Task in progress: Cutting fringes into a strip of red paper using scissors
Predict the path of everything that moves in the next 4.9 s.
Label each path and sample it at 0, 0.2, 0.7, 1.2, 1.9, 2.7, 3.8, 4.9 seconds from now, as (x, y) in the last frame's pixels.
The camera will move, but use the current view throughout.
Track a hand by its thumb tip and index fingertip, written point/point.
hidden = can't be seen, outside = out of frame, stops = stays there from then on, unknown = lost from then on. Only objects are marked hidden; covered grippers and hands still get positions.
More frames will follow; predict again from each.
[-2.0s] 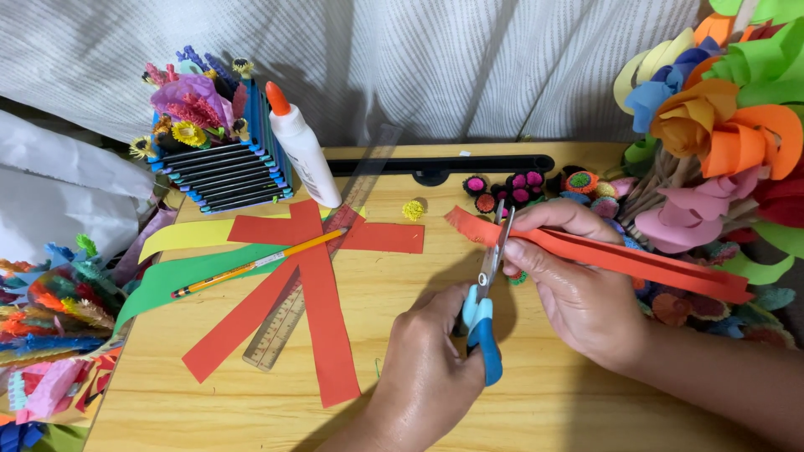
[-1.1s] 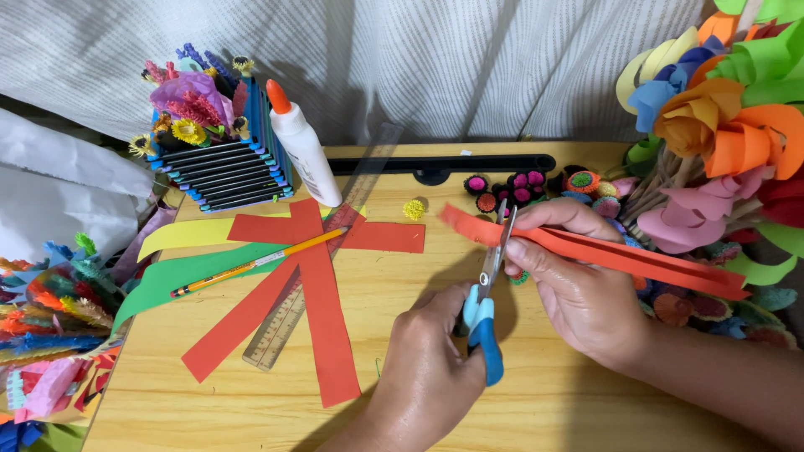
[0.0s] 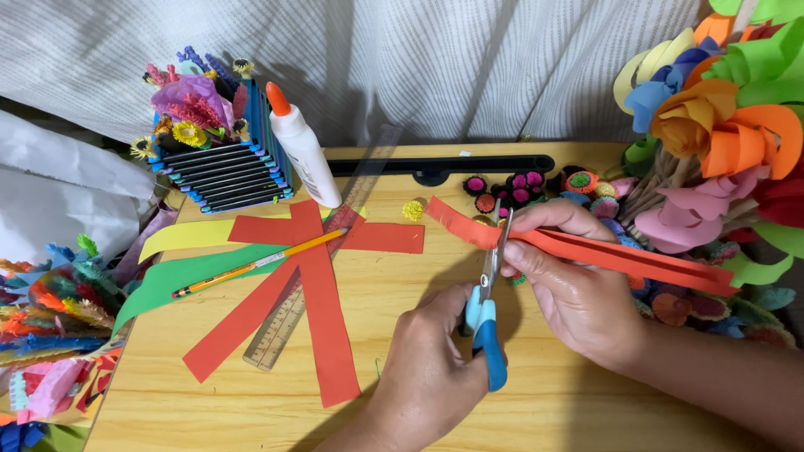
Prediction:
left hand: (480, 346)/(481, 331) (475, 345)/(478, 328) (476, 346)/(479, 329) (483, 347)/(489, 310) (475, 346)/(476, 338) (483, 347)/(486, 328) (483, 349)/(486, 324) (489, 345)/(486, 334)

